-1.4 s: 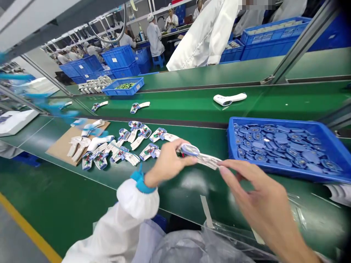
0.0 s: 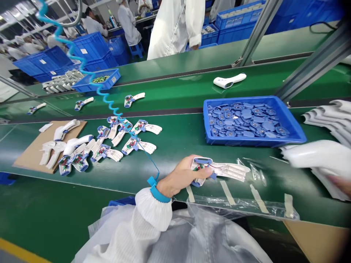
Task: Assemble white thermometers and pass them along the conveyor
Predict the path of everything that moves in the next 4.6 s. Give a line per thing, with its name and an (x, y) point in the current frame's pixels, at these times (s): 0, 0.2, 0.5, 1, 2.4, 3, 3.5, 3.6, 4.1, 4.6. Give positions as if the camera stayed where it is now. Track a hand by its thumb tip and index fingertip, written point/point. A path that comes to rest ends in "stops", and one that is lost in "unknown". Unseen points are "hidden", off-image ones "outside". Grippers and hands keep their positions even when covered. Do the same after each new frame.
white thermometer body: (215, 170) (205, 168) (214, 167) (195, 169) (197, 147) (202, 161) (190, 165) (184, 165) (168, 128) (207, 88)
white thermometer body: (133, 99) (133, 99) (133, 99) (133, 99) (133, 99) (133, 99) (133, 99) (133, 99) (133, 99) (193, 86)
white thermometer cover shell: hidden (237, 174) (216, 173) (194, 171) (196, 150) (203, 159) (190, 162) (186, 164) (168, 128) (207, 88)
blue battery cap: hidden hidden hidden hidden (211, 135) (215, 161) (217, 182) (210, 165) (189, 116) hidden
left hand: (218, 170)/(209, 164) (221, 169)/(213, 162) (219, 175)/(210, 166) (207, 177)/(203, 168) (206, 151)/(203, 144) (204, 159)/(200, 157) (186, 152)/(184, 159) (177, 144)/(177, 160) (165, 122)/(158, 133) (153, 98)/(151, 102)

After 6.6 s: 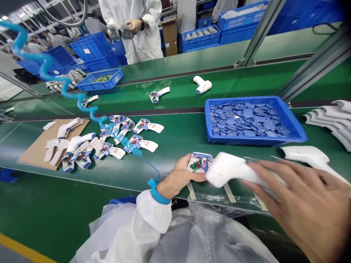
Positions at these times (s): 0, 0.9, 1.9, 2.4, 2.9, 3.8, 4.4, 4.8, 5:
white thermometer body: (201, 164) (208, 168) (182, 166) (167, 148) (167, 156) (176, 109) (204, 149) (208, 146) (206, 148)
white thermometer body: (159, 94) (159, 94) (159, 94) (188, 91) (177, 123) stops
white thermometer cover shell: (236, 169) (211, 173) (184, 167) (166, 151) (170, 156) (176, 109) (205, 151) stops
blue battery cap: hidden hidden hidden hidden hidden hidden (229, 139) (219, 144) (219, 145)
left hand: (213, 179)/(206, 161) (212, 182)/(198, 157) (202, 173)/(200, 165) (177, 158)/(170, 158) (169, 167)/(169, 159) (180, 122)/(171, 116) (210, 156)/(205, 154) (210, 155)/(208, 147) (211, 157)/(209, 147)
right hand: (252, 175)/(251, 165) (219, 176)/(208, 170) (186, 141)/(197, 159) (185, 99)/(190, 98) (201, 110)/(201, 111) (218, 118)/(218, 119) (229, 135)/(220, 130) (223, 137)/(216, 140) (220, 146)/(213, 141)

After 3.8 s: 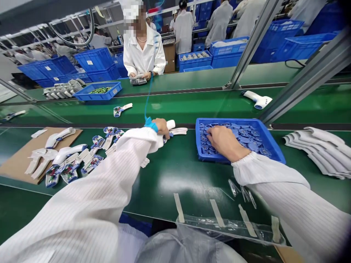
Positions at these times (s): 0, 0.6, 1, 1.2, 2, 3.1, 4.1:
white thermometer body: (169, 126) (189, 173) (191, 174) (189, 175) (189, 192) (159, 185) (148, 120)
white thermometer body: (122, 110) (122, 110) (122, 110) (122, 110) (122, 110) (122, 110) (168, 105)
white thermometer cover shell: (169, 126) (189, 176) (191, 176) (189, 177) (190, 194) (159, 188) (148, 120)
blue battery cap: hidden (210, 165) (202, 174) (201, 172) hidden (183, 188) hidden
left hand: (172, 138)/(164, 131) (197, 177)/(194, 174) (197, 175)/(196, 168) (198, 178)/(197, 167) (187, 167)/(179, 184) (166, 173)/(165, 172) (141, 107)/(135, 109)
right hand: (207, 136)/(208, 137) (212, 159)/(207, 151) (206, 162)/(202, 162) (205, 169)/(199, 162) (193, 194)/(190, 189) (193, 187)/(190, 175) (170, 106)/(173, 103)

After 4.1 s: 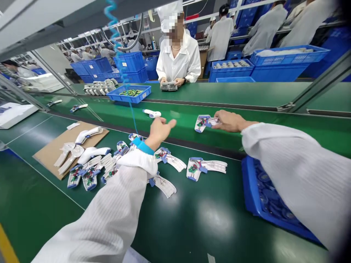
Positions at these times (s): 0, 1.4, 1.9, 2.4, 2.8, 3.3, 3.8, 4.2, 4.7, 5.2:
white thermometer body: (207, 123) hidden hidden hidden hidden hidden hidden hidden (222, 247) hidden
white thermometer cover shell: hidden hidden hidden hidden hidden hidden outside outside (225, 252) hidden
left hand: (176, 121)/(167, 121) (256, 262)/(247, 251) outside/(251, 247) outside outside outside outside/(238, 249) outside/(235, 236) (194, 215)/(196, 209) (262, 256)/(251, 238)

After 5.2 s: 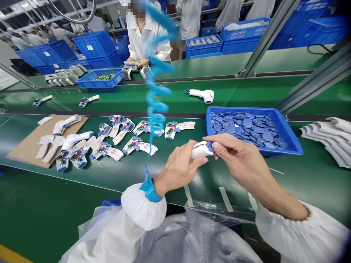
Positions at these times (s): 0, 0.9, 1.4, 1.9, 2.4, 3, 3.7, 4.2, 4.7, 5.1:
white thermometer body: (200, 150) (195, 163) (189, 175) (185, 170) (193, 170) (198, 172) (150, 101) (161, 96) stops
white thermometer body: (89, 101) (89, 101) (89, 101) (89, 101) (89, 101) (89, 101) (127, 96) (140, 94) (203, 178) (241, 201)
white thermometer cover shell: (200, 152) (197, 165) (190, 178) (187, 173) (193, 173) (198, 175) (150, 101) (161, 96) stops
blue battery cap: (210, 147) hidden hidden hidden hidden hidden (156, 87) hidden hidden hidden
left hand: (206, 158)/(202, 154) (189, 151)/(185, 162) (187, 147)/(182, 165) (178, 146)/(177, 161) (192, 156)/(182, 164) (196, 181)/(190, 165) (134, 94)/(130, 99) (132, 104)/(126, 103) (210, 178)/(201, 170) (220, 186)/(214, 181)
right hand: (210, 144)/(202, 143) (207, 167)/(204, 164) (189, 178)/(189, 176) (186, 177)/(186, 181) (191, 179)/(191, 173) (190, 181)/(191, 175) unknown

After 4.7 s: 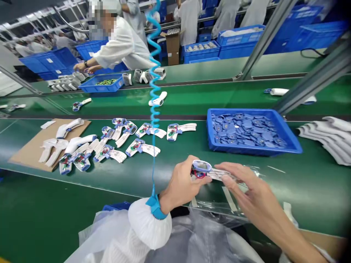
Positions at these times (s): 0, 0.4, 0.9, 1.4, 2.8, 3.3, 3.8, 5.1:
white thermometer body: (208, 172) (244, 189) (250, 167) (259, 167) (287, 176) (254, 168) (218, 170) (194, 188)
white thermometer cover shell: (336, 123) (336, 123) (336, 123) (336, 123) (336, 123) (297, 143) (250, 166) (201, 184)
left hand: (213, 177)/(204, 169) (223, 184)/(217, 180) (224, 178)/(218, 169) (231, 175)/(221, 167) (226, 167)/(220, 178) (215, 163)/(212, 169) (210, 161)/(212, 169) (207, 183)/(206, 172)
right hand: (221, 178)/(214, 171) (233, 175)/(229, 181) (227, 166)/(223, 166) (274, 174)/(262, 175) (319, 146)/(319, 142) unknown

